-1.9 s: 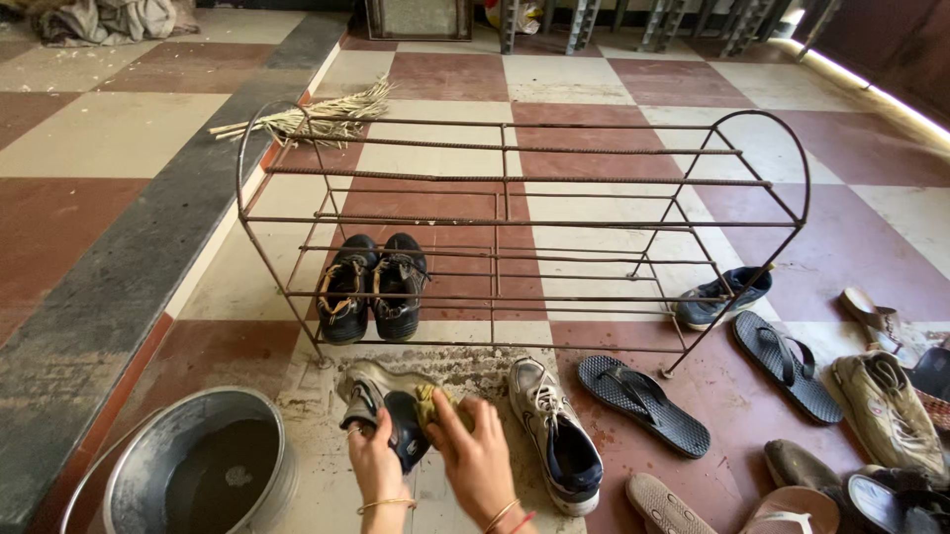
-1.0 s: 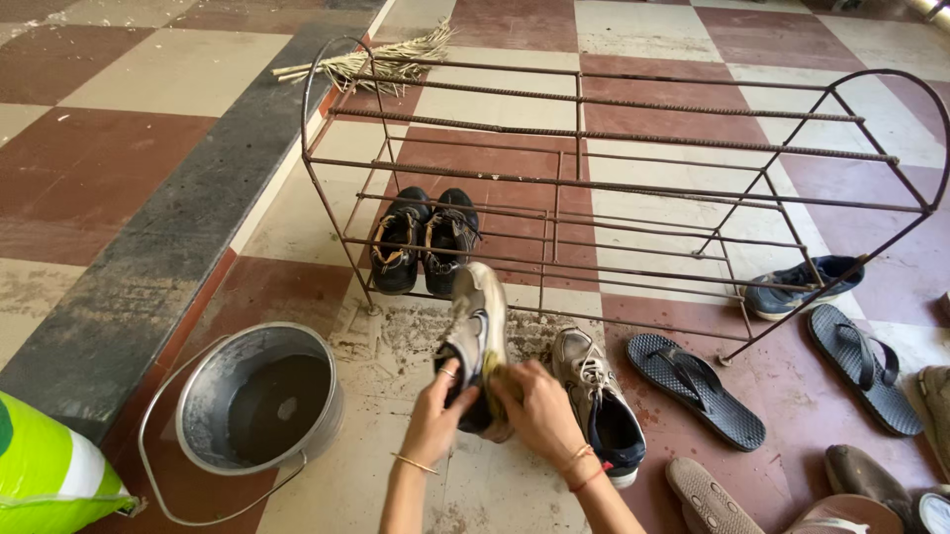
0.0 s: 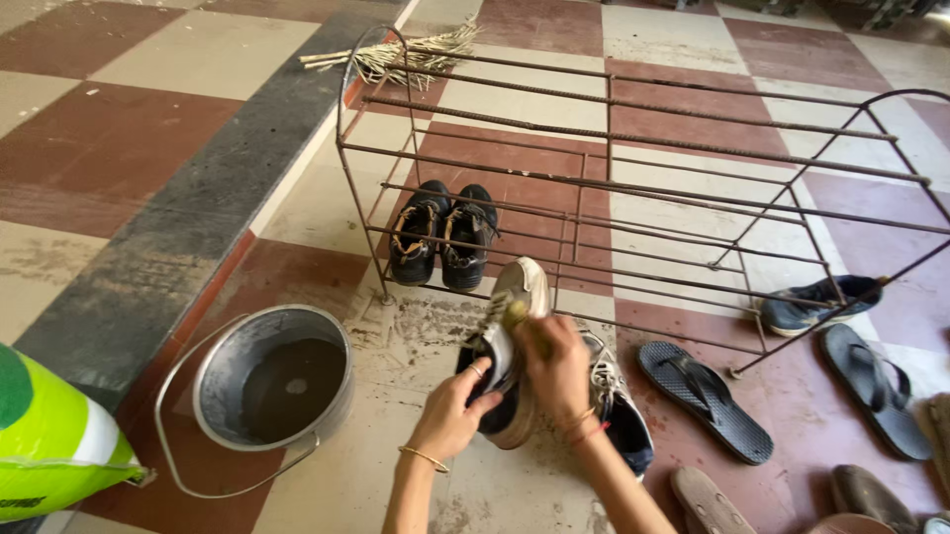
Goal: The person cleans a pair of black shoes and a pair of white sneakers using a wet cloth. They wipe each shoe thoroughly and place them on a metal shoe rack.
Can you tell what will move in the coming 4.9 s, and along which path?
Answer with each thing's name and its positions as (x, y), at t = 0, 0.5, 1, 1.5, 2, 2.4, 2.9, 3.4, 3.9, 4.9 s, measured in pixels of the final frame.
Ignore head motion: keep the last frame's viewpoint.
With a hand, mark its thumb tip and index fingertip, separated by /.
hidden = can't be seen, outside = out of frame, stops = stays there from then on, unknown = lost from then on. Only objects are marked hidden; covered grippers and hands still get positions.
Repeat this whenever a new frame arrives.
white and navy sneaker: (508, 350) (504, 350) (504, 374) (503, 372) (499, 379) (501, 377) (489, 374) (489, 374) (497, 385) (532, 235)
yellow-green cloth: (520, 320) (528, 334) (548, 385) (527, 419) (511, 393) (497, 370) (408, 360) (313, 374) stops
left hand: (497, 397)/(483, 362) (498, 409)/(512, 390) (489, 439)/(494, 395) (491, 426)/(470, 376) (484, 429)/(497, 397) (495, 429)/(498, 395) (438, 377)/(420, 369) (349, 379)/(309, 357) (490, 453)/(462, 391) (513, 310)/(502, 263)
right hand: (521, 332)/(522, 322) (532, 354)/(535, 342) (554, 376)/(563, 370) (527, 409)/(515, 403) (522, 405)/(510, 392) (515, 387)/(486, 369) (410, 346)/(407, 331) (399, 352)/(392, 335) (497, 457)/(504, 419) (525, 279)/(535, 254)

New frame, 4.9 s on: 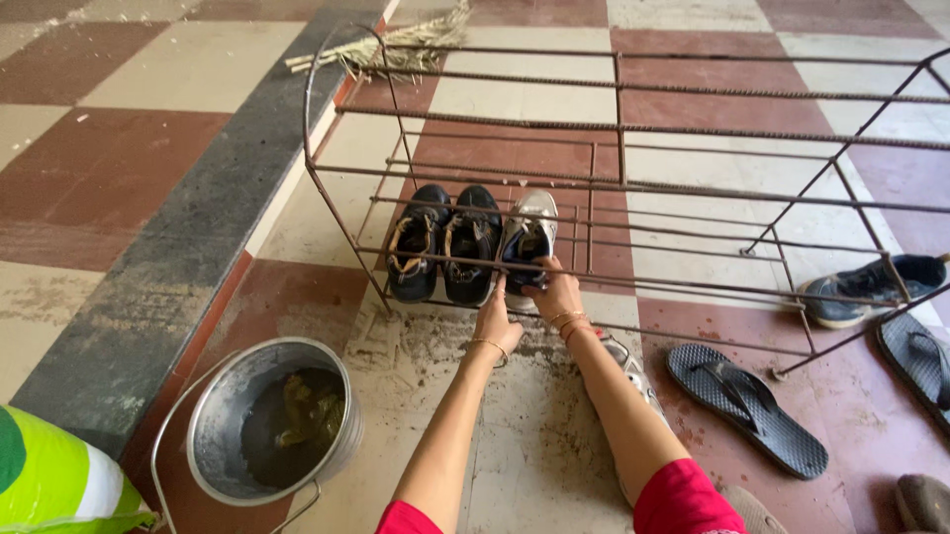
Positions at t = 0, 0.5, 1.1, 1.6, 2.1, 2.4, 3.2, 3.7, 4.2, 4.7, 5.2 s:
white and navy sneaker: (635, 389) (618, 395) (513, 388) (492, 373) (521, 408) (530, 393) (489, 397) (496, 424) (488, 405) stops
yellow-green cloth: (307, 412) (307, 412) (307, 412) (307, 412) (307, 412) (307, 412) (307, 412) (307, 412) (317, 382) (297, 404) (310, 368)
left hand: (514, 323)/(498, 271) (550, 412)/(534, 374) (467, 409)/(455, 390) (450, 406)/(441, 388) (410, 386)/(397, 371) (429, 391)/(417, 373) (433, 393)/(420, 376) (373, 386)/(355, 371) (277, 442)/(256, 413) (316, 427)/(286, 390) (276, 369)/(299, 367)
right hand: (524, 288)/(533, 259) (593, 437)/(647, 387) (531, 456)/(536, 421) (511, 448)/(530, 437) (558, 426)/(533, 432) (573, 424)/(529, 426) (506, 448)/(527, 449) (458, 431)/(471, 392) (326, 435)/(297, 386) (315, 411)/(299, 398) (284, 374)/(285, 386)

